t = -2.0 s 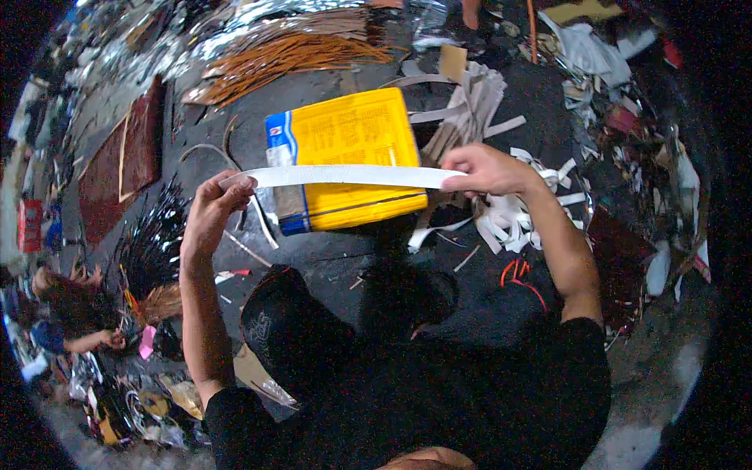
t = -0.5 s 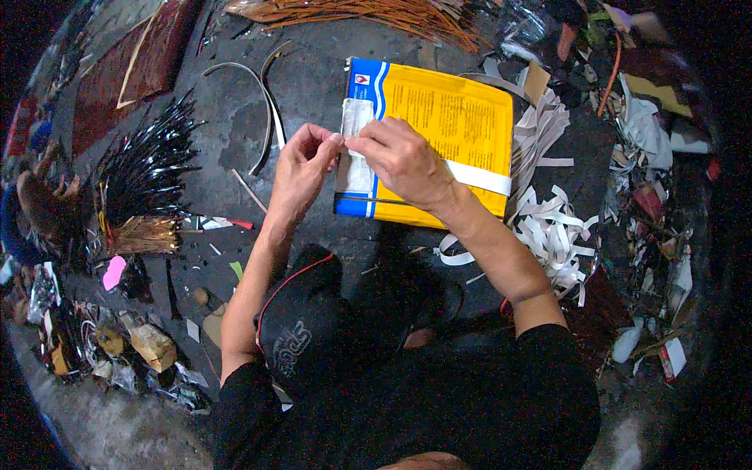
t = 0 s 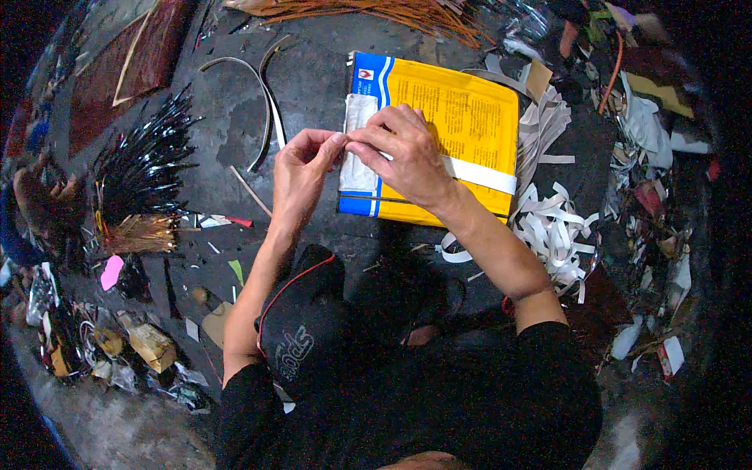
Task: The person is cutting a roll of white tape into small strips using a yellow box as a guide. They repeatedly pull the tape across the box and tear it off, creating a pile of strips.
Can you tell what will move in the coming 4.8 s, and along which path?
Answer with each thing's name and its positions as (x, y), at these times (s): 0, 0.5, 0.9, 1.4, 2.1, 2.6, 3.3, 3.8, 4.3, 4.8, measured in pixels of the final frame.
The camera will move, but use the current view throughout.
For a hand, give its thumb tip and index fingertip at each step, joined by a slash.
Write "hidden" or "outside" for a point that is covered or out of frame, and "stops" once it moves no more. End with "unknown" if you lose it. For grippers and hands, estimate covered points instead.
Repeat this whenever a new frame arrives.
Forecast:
white strip: (458, 169) (457, 167) (455, 165) (406, 156) (394, 155) (354, 145) (337, 145) (311, 144) (294, 147) (264, 121)
left hand: (339, 138)/(341, 142) (327, 137)/(332, 143) (303, 143)/(307, 148) (329, 140)/(337, 148) (294, 135)/(314, 140) (308, 142)/(311, 147) (321, 140)/(329, 150) (311, 141)/(315, 149) (293, 144)/(297, 149) (238, 95)/(248, 80)
right hand: (356, 150)/(357, 138) (363, 154)/(358, 139) (363, 156)/(362, 142) (362, 155)/(359, 140) (363, 154)/(360, 140) (365, 155)/(362, 143) (365, 158)/(369, 148) (367, 156)/(369, 148) (367, 158)/(365, 147) (411, 162)/(404, 136)

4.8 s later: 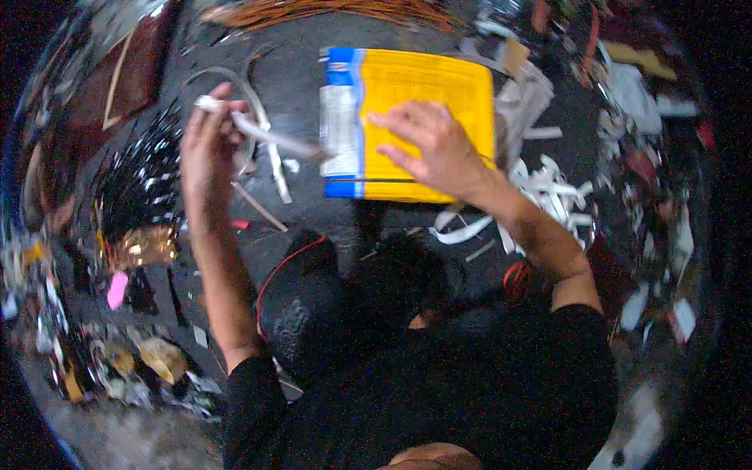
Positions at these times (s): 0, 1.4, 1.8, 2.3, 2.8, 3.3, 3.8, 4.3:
white strip: (244, 125) hidden hidden hidden (236, 98) stops
white strip: hidden (550, 222) (520, 209) (437, 153) (437, 143) stops
left hand: (218, 104)/(226, 90) (556, 223)/(570, 174) (431, 177)/(415, 164) (322, 139)/(318, 143) (315, 135)/(312, 138) (316, 132)/(318, 137) stops
right hand: (386, 143)/(376, 119) (550, 227)/(548, 219) (522, 216)/(514, 211) (524, 160)/(528, 156) (337, 131)/(335, 122) (347, 138)/(338, 130) (335, 145)/(333, 132) (342, 143)/(338, 130)

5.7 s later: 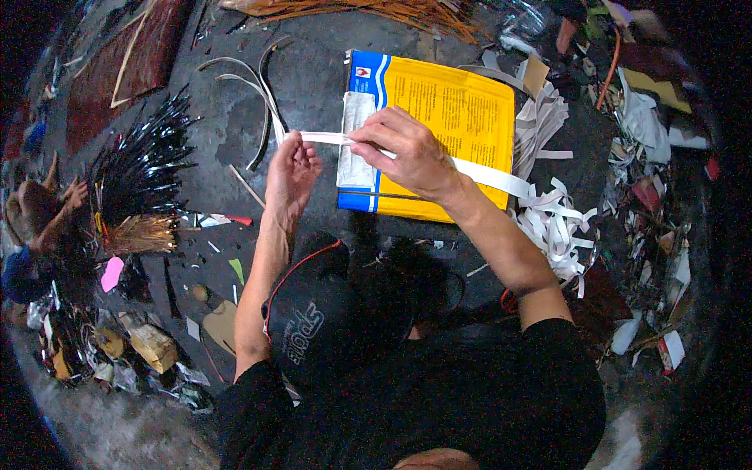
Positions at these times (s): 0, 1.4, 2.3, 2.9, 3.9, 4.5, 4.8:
white strip: (429, 157) (351, 145) (309, 146) (294, 147) (250, 95) (261, 96) (268, 97)
white strip: hidden hidden hidden hidden hidden (524, 211) (586, 242)
left hand: (298, 133)/(307, 140) (328, 139)/(335, 149) (286, 143)/(289, 153) (272, 146)/(276, 155) (219, 114)/(222, 101) (427, 149)/(422, 120) (553, 257)/(536, 240)
right hand: (359, 151)/(361, 141) (360, 155)/(361, 144) (363, 152)/(365, 145) (362, 151)/(368, 146) (583, 125)/(580, 108) (521, 224)/(530, 212) (565, 275)/(576, 236)

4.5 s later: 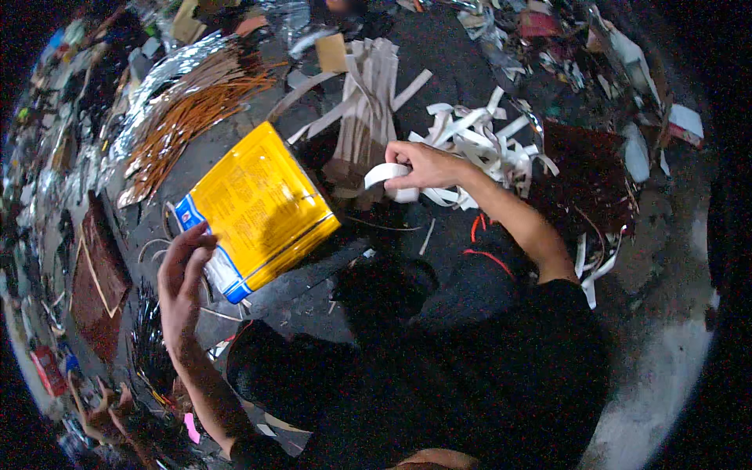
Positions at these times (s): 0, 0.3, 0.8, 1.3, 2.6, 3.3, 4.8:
white strip: (385, 174) (356, 186) (278, 217) (288, 205) (290, 206) (284, 210) (232, 249)
left hand: (206, 249)/(204, 228) (316, 239)/(321, 227) (210, 266)/(214, 270) (211, 257)/(214, 254) (210, 254)/(217, 253) (212, 265)/(219, 265) (214, 260)/(224, 264)
right hand: (390, 187)/(394, 168) (341, 242)/(323, 202) (352, 166)/(359, 161) (218, 252)/(214, 244) (225, 254)/(215, 250) stops

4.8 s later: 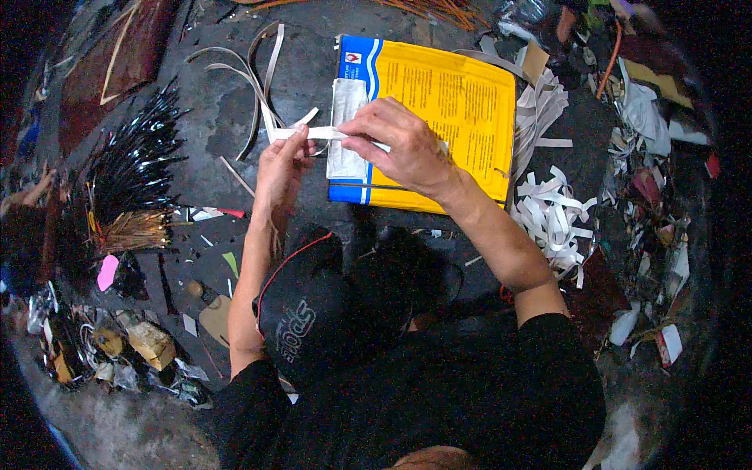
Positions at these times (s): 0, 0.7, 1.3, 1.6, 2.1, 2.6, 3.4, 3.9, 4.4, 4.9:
white strip: (338, 134) (304, 133) (287, 136) (275, 130) (269, 79) stops
white strip: hidden hidden hidden hidden hidden hidden hidden (575, 122) (575, 132) (447, 144)
left hand: (304, 128)/(309, 141) (266, 135)/(271, 142) (252, 140)/(258, 147) (222, 133)/(232, 136) (233, 118)/(234, 102) (231, 165)/(227, 144) (410, 132)/(401, 109) (526, 110)/(517, 91) (568, 133)/(543, 114) (322, 150)/(308, 150)
right hand: (350, 146)/(352, 133) (348, 142)/(350, 132) (358, 141)/(355, 132) (365, 159)/(355, 135) (573, 144)/(570, 138) (543, 189)/(547, 178) (539, 183)/(538, 175) (583, 123)/(581, 117) (579, 125)/(575, 121) (546, 158)/(546, 162)

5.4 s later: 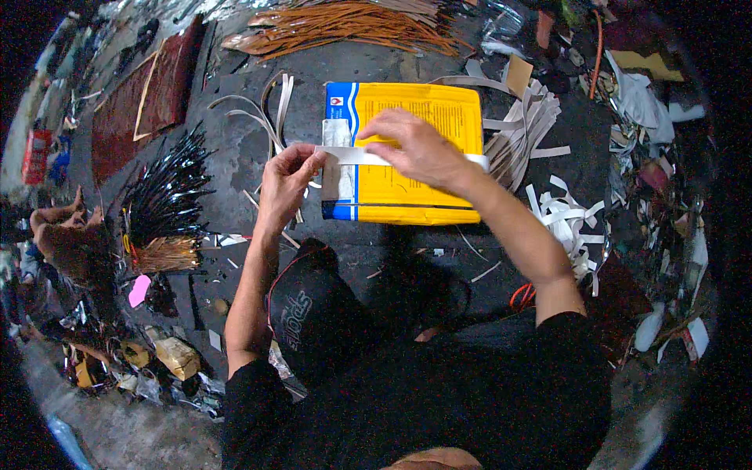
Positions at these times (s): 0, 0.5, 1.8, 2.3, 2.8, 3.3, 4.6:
white strip: (405, 156) (430, 157) (428, 159) (425, 158) (427, 157) (427, 157) (407, 158)
left hand: (321, 154)/(323, 153) (309, 161)/(313, 153) (321, 150)/(323, 155) (314, 146)/(321, 153) (321, 151)/(325, 157) (310, 153)/(315, 160) (282, 156)/(295, 160)
right hand: (370, 151)/(369, 138) (348, 150)/(346, 141) (351, 155)/(338, 144) (337, 162)/(334, 148) (344, 159)/(340, 149) (345, 160)/(338, 148) (339, 159)/(336, 148)

